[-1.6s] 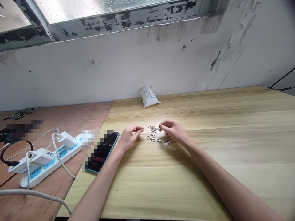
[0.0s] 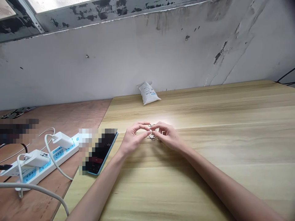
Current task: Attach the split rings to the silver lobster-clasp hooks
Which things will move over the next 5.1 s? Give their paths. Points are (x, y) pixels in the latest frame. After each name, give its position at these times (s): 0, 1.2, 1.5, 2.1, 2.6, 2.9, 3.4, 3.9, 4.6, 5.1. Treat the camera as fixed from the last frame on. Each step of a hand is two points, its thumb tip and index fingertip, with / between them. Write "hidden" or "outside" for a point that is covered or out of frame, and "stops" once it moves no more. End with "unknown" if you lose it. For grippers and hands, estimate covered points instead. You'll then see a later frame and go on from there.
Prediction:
silver lobster-clasp hook: (151, 130) (154, 129) (158, 127) hidden hidden hidden hidden hidden hidden hidden
silver lobster-clasp hook: hidden hidden hidden (169, 131) (165, 131) (160, 126) (150, 131) stops
small metal split ring: hidden (137, 139) (137, 139) (137, 139) (137, 139) (144, 131) (147, 134) (149, 133) stops
left hand: (150, 132)/(150, 131) (140, 130)/(141, 122) (137, 133)/(137, 134) (137, 127)/(138, 127) (142, 130)/(142, 130) (145, 132)/(145, 133) (148, 135)/(147, 136) (149, 135)/(148, 134) (151, 133)/(149, 130) (147, 130)/(147, 132)
right hand: (151, 131)/(150, 131) (152, 129)/(155, 137) (160, 125)/(158, 127) (174, 130)/(174, 133) (169, 132)/(167, 132) (163, 127)/(160, 129) (154, 132)/(148, 127) (155, 132)/(149, 127) (152, 135)/(151, 137) (153, 132)/(154, 136)

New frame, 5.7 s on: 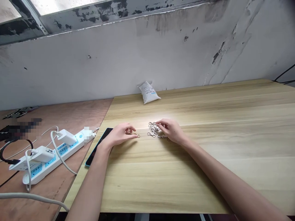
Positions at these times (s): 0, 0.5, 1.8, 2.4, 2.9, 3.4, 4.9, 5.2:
silver lobster-clasp hook: hidden (167, 136) (152, 132) (150, 129) (149, 128) (149, 133) hidden hidden
small metal split ring: (138, 136) (139, 135) (151, 133) (149, 129) (148, 128) hidden hidden hidden
left hand: (137, 135)/(136, 133) (139, 132)/(139, 134) (152, 134)/(152, 134) (151, 129)/(149, 130) (149, 129)/(148, 130) (147, 130)/(150, 132) (132, 130)/(131, 133) (134, 130)/(134, 131)
right hand: (158, 124)/(156, 126) (171, 136)/(168, 138) (154, 132)/(153, 136) (150, 132)/(149, 135) (151, 130)/(150, 135) (150, 134)/(153, 141) (170, 134)/(170, 135) (174, 142)/(174, 140)

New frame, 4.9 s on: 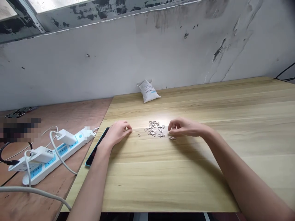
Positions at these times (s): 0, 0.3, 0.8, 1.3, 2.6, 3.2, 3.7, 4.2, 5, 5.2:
silver lobster-clasp hook: (172, 138) (171, 137) (163, 131) (150, 132) (151, 126) (152, 125) (150, 129) (150, 128) (166, 122) hidden
small metal split ring: (139, 135) (139, 135) (145, 132) (148, 133) (149, 128) (150, 128) (149, 129) (148, 128) hidden hidden
left hand: (132, 130)/(131, 132) (134, 129)/(134, 130) (143, 133)/(144, 135) (148, 133)/(150, 134) (149, 131)/(150, 131) (150, 130)/(150, 130) (149, 129)/(149, 130) (148, 128)/(147, 128) (140, 134)/(138, 137) (146, 132)/(148, 128)
right hand: (170, 133)/(170, 134) (174, 140)/(175, 139) (165, 132)/(165, 134) (150, 133)/(151, 136) (153, 125)/(152, 128) (152, 126)/(150, 127) (150, 131)/(148, 135) (151, 128)/(150, 134) (168, 120)/(168, 123) (164, 122)/(162, 121)

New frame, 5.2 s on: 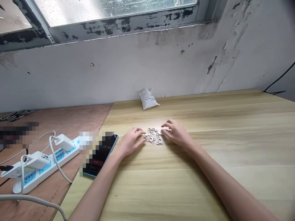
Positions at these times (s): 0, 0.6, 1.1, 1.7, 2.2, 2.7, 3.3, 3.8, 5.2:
silver lobster-clasp hook: (160, 144) (160, 144) (160, 144) (158, 144) (157, 144) (151, 135) (149, 134) (150, 136) (149, 136)
small metal split ring: hidden hidden hidden (138, 142) (147, 140) (147, 138) stops
left hand: (145, 139)/(147, 135) (147, 140)/(148, 142) (142, 139)/(142, 140) (139, 141)/(138, 143) (148, 142)/(150, 142) (148, 139)/(149, 139) stops
right hand: (162, 130)/(161, 129) (159, 137)/(158, 137) (162, 134)/(160, 136) (164, 143)/(162, 147) (163, 146)/(163, 148) (151, 135)/(152, 137) (152, 134)/(150, 135) (151, 136)/(150, 137) (151, 137)/(150, 138)

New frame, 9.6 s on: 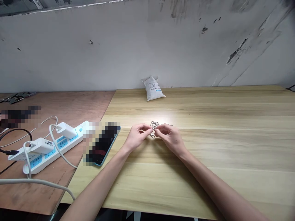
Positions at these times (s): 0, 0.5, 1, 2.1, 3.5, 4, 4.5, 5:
silver lobster-clasp hook: (154, 130) (155, 130) (162, 122) (158, 125) (156, 127) stops
left hand: (154, 130)/(154, 131) (154, 133)/(156, 135) (175, 171)/(173, 170) (157, 129)/(156, 128) (156, 128)/(157, 128) (157, 127)/(157, 129) (157, 128)/(157, 130) (150, 127)/(151, 129)
right hand: (154, 131)/(155, 131) (154, 130)/(155, 132) (161, 123)/(162, 124) (163, 127)/(157, 127) (157, 129)/(155, 129) (157, 129)/(154, 130) (157, 130)/(154, 131) (159, 128)/(154, 127)

